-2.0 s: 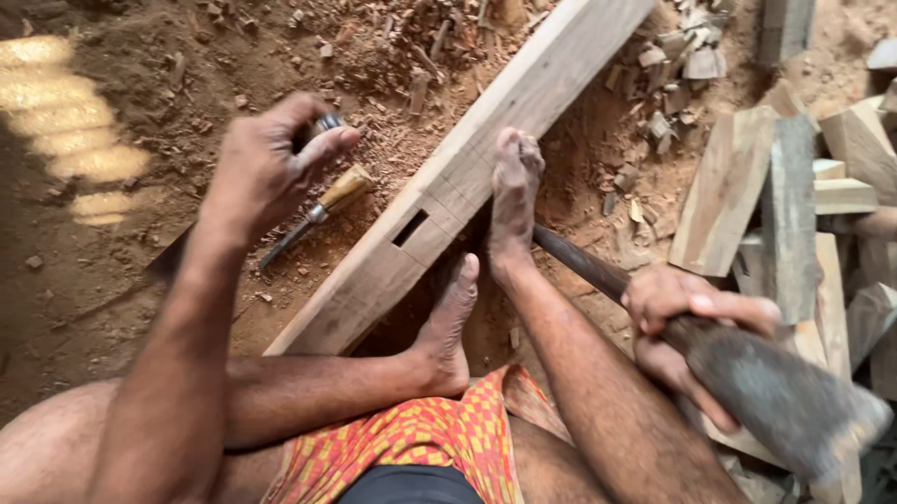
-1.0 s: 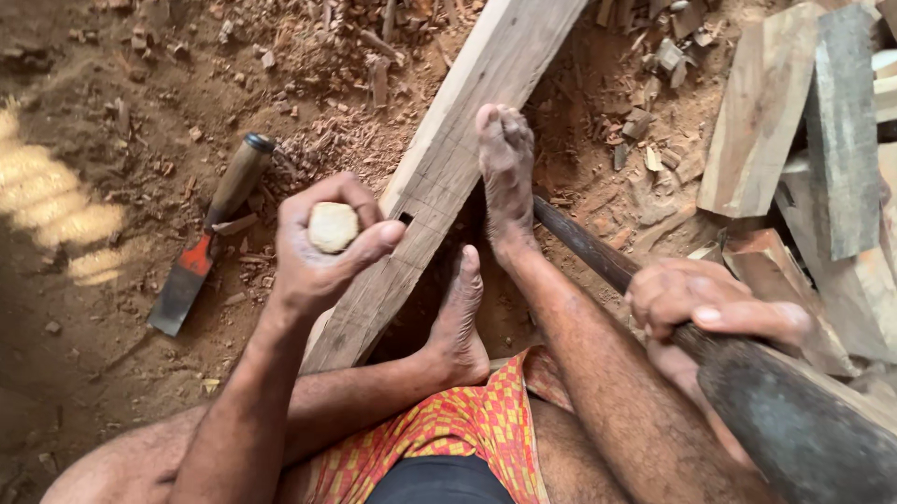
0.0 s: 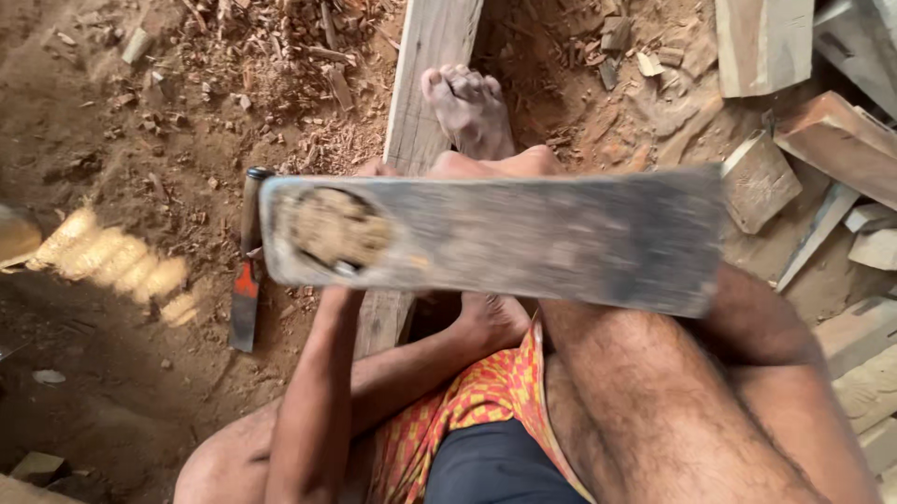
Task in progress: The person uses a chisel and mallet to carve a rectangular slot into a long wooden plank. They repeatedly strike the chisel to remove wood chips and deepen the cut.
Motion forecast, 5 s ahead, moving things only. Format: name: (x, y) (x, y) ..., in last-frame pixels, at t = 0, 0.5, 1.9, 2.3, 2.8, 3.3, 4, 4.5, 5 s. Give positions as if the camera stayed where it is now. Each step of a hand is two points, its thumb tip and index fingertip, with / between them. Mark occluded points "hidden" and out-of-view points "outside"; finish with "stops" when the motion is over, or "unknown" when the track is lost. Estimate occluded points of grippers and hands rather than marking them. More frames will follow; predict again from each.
narrow chisel with pale wooden handle: (389, 243) (369, 265) (471, 157) (466, 136) (483, 113) (480, 100) (467, 86) (470, 121) (431, 156)
iron adze with dark wooden handle: (484, 235) (648, 237) (847, 65) (604, 30) (878, 84) outside (822, 73) outside (804, 111)
left hand: (391, 220)/(384, 210) (390, 221)/(385, 232) (511, 165)/(483, 147) (500, 131)/(473, 117) (514, 103)/(498, 91) (494, 105)/(483, 90) (508, 94)/(480, 71) (505, 135)/(487, 123) (463, 121)/(452, 148)
right hand: (479, 213)/(475, 190) (531, 208)/(550, 188) (442, 139)/(462, 103) (469, 131)/(487, 98) (462, 121)/(476, 88) (466, 115)/(477, 83) (462, 95)/(469, 65) (449, 106)/(450, 76) (465, 71)/(469, 38)

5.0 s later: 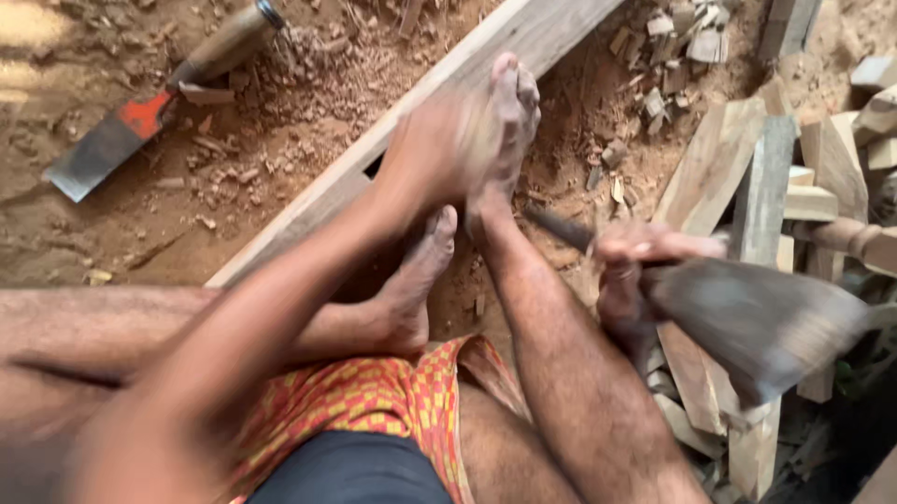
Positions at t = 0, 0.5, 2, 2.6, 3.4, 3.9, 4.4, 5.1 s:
narrow chisel with pale wooden handle: (460, 140) (464, 133) (387, 204) (426, 87) (277, 147) (409, 134) (462, 197) (410, 161)
iron adze with dark wooden handle: (687, 291) (743, 290) (638, 210) (689, 233) (669, 211) (701, 278) (706, 251) (654, 269)
left hand: (509, 132)/(478, 148) (492, 163)/(489, 141) (471, 156)/(448, 168) (449, 75)/(416, 103) (332, 148)/(319, 141) (471, 179)/(437, 125) (495, 233)/(471, 192) (447, 166)/(434, 149)
right hand: (489, 99)/(507, 77) (498, 94)/(484, 74) (598, 186)/(612, 120) (530, 97)/(511, 51) (518, 82)/(526, 62) (491, 92)/(500, 70) (470, 120)/(452, 99) (490, 203)/(470, 171)

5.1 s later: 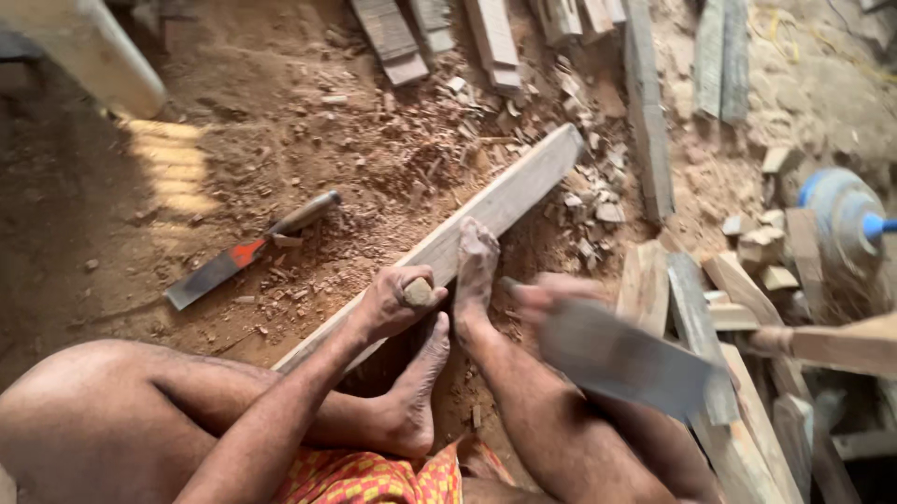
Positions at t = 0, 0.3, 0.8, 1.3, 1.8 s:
narrow chisel with pale wooden handle: (415, 294) (386, 327) (376, 317) (427, 261) (448, 251)
iron adze with dark wooden handle: (596, 343) (497, 285) (588, 331) (591, 325) (634, 329)
left hand: (442, 295)/(432, 285) (426, 334)/(406, 321) (415, 306)/(403, 316) (441, 244)/(434, 252) (468, 234)/(455, 251)
right hand: (473, 306)/(458, 288) (487, 249)/(480, 235) (477, 235)/(462, 229) (463, 240)/(464, 225) (473, 243)/(467, 227)

